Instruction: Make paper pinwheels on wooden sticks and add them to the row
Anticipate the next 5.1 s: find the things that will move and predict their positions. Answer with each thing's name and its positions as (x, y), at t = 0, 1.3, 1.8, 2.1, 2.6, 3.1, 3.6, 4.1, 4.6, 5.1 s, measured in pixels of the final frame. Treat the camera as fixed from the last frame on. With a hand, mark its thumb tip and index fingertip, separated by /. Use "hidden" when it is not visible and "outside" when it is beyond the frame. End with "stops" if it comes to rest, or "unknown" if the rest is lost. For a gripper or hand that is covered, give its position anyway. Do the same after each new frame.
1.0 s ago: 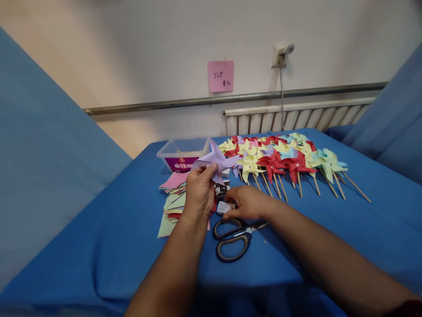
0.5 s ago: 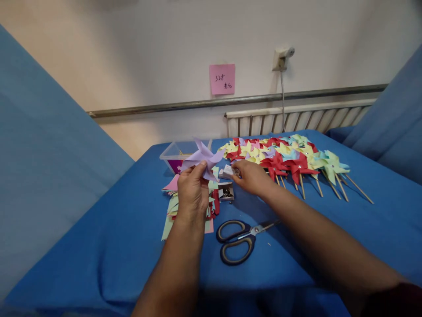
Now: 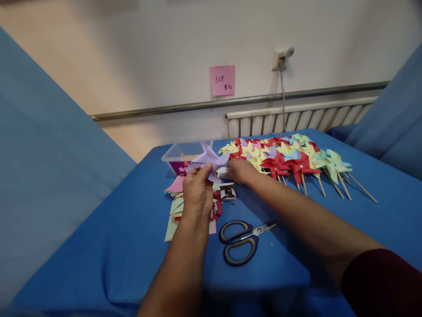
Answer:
purple paper pinwheel: (209, 161) (210, 162) (210, 162) (211, 162) (219, 163) (229, 165) (230, 166) stops
left hand: (213, 164)/(208, 162) (215, 165)/(210, 164) (214, 164)/(209, 163) (215, 164)/(210, 163) (223, 166)/(218, 165) (232, 169)/(228, 168) (234, 169)/(230, 168) stops

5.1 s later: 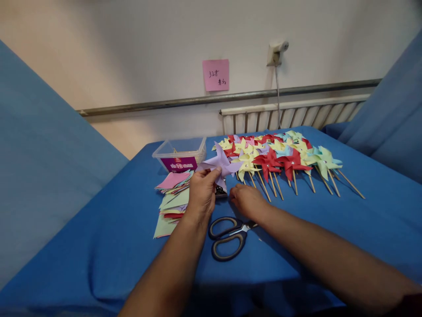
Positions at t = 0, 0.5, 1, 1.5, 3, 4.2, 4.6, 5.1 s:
purple paper pinwheel: (222, 165) (222, 166) (231, 169) (232, 169) (226, 168) (234, 172) stops
small metal thumbtack: hidden (230, 187) (235, 177) (236, 178) (230, 207) (238, 178) stops
left hand: (225, 168)/(221, 165) (224, 170)/(221, 170) (237, 174)/(234, 173) (238, 176)/(234, 170) (229, 172)/(225, 172) (237, 176)/(236, 173) (237, 174)/(233, 171) (236, 172)/(232, 169)
right hand: (234, 198)/(232, 199) (233, 187)/(233, 190) (238, 177)/(238, 179) (238, 177)/(239, 180) (231, 205)/(236, 211) (242, 179)/(242, 182) (241, 180)/(242, 183) (239, 178)/(239, 179)

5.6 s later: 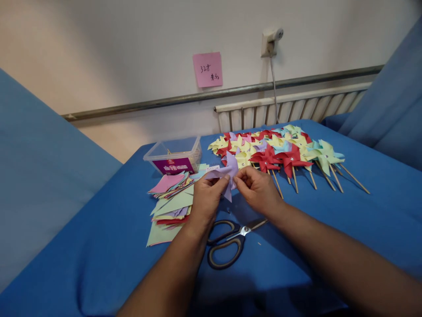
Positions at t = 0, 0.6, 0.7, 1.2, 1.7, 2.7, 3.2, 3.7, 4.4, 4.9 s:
purple paper pinwheel: (229, 173) (229, 173) (229, 173) (224, 171) (225, 171) (229, 172) (234, 176) (234, 173) (232, 175) (216, 168)
small metal thumbtack: (233, 179) (234, 178) (235, 178) (228, 211) stops
left hand: (232, 177)/(229, 173) (232, 178)/(229, 175) (233, 178)/(230, 175) (227, 173)/(226, 175) (228, 174)/(229, 178) (232, 177)/(232, 178) (236, 180)/(234, 187) (238, 181)/(230, 183) (234, 181)/(224, 184) (216, 171)/(210, 173)
right hand: (236, 180)/(236, 182) (237, 178)/(237, 181) (237, 178)/(237, 180) (233, 181)/(234, 177) (236, 179)/(233, 180) (234, 179)/(240, 178) (233, 180)/(236, 168) (234, 176)/(239, 168) (236, 172)/(239, 169) (232, 196)/(232, 196)

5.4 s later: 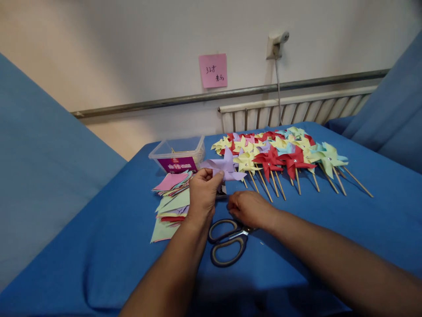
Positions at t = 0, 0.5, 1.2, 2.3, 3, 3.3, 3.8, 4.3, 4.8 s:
right hand: (233, 210)/(231, 210) (233, 208)/(233, 209) (231, 206)/(231, 207) (233, 202)/(233, 205) (233, 206)/(231, 208) (232, 202)/(229, 203) (230, 203)/(229, 204) (228, 199)/(228, 199) (233, 201)/(231, 201)

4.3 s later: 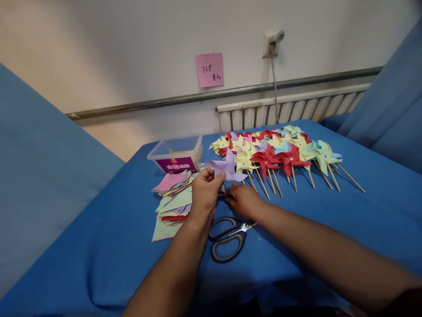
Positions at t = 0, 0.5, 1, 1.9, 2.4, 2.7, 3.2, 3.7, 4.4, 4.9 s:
right hand: (227, 198)/(227, 198) (232, 200)/(230, 199) (232, 202)/(227, 202) (231, 203)/(228, 204) (231, 203)/(230, 206) (233, 202)/(231, 204) (229, 201)/(227, 200) (227, 205)/(227, 208) (228, 204)/(224, 203) (229, 203)/(228, 204)

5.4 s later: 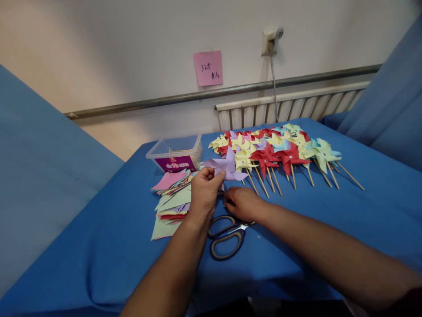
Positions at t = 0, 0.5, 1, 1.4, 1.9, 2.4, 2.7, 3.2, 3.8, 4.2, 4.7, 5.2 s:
right hand: (226, 204)/(227, 205) (227, 202)/(226, 204) (229, 204)/(229, 207) (230, 206)/(229, 208) (230, 203)/(230, 205) (235, 202)/(234, 205) (230, 201)/(230, 202) (234, 203)/(232, 205) (236, 201)/(232, 202) (237, 200)/(234, 201) (230, 204)/(226, 206) (235, 175)/(231, 176)

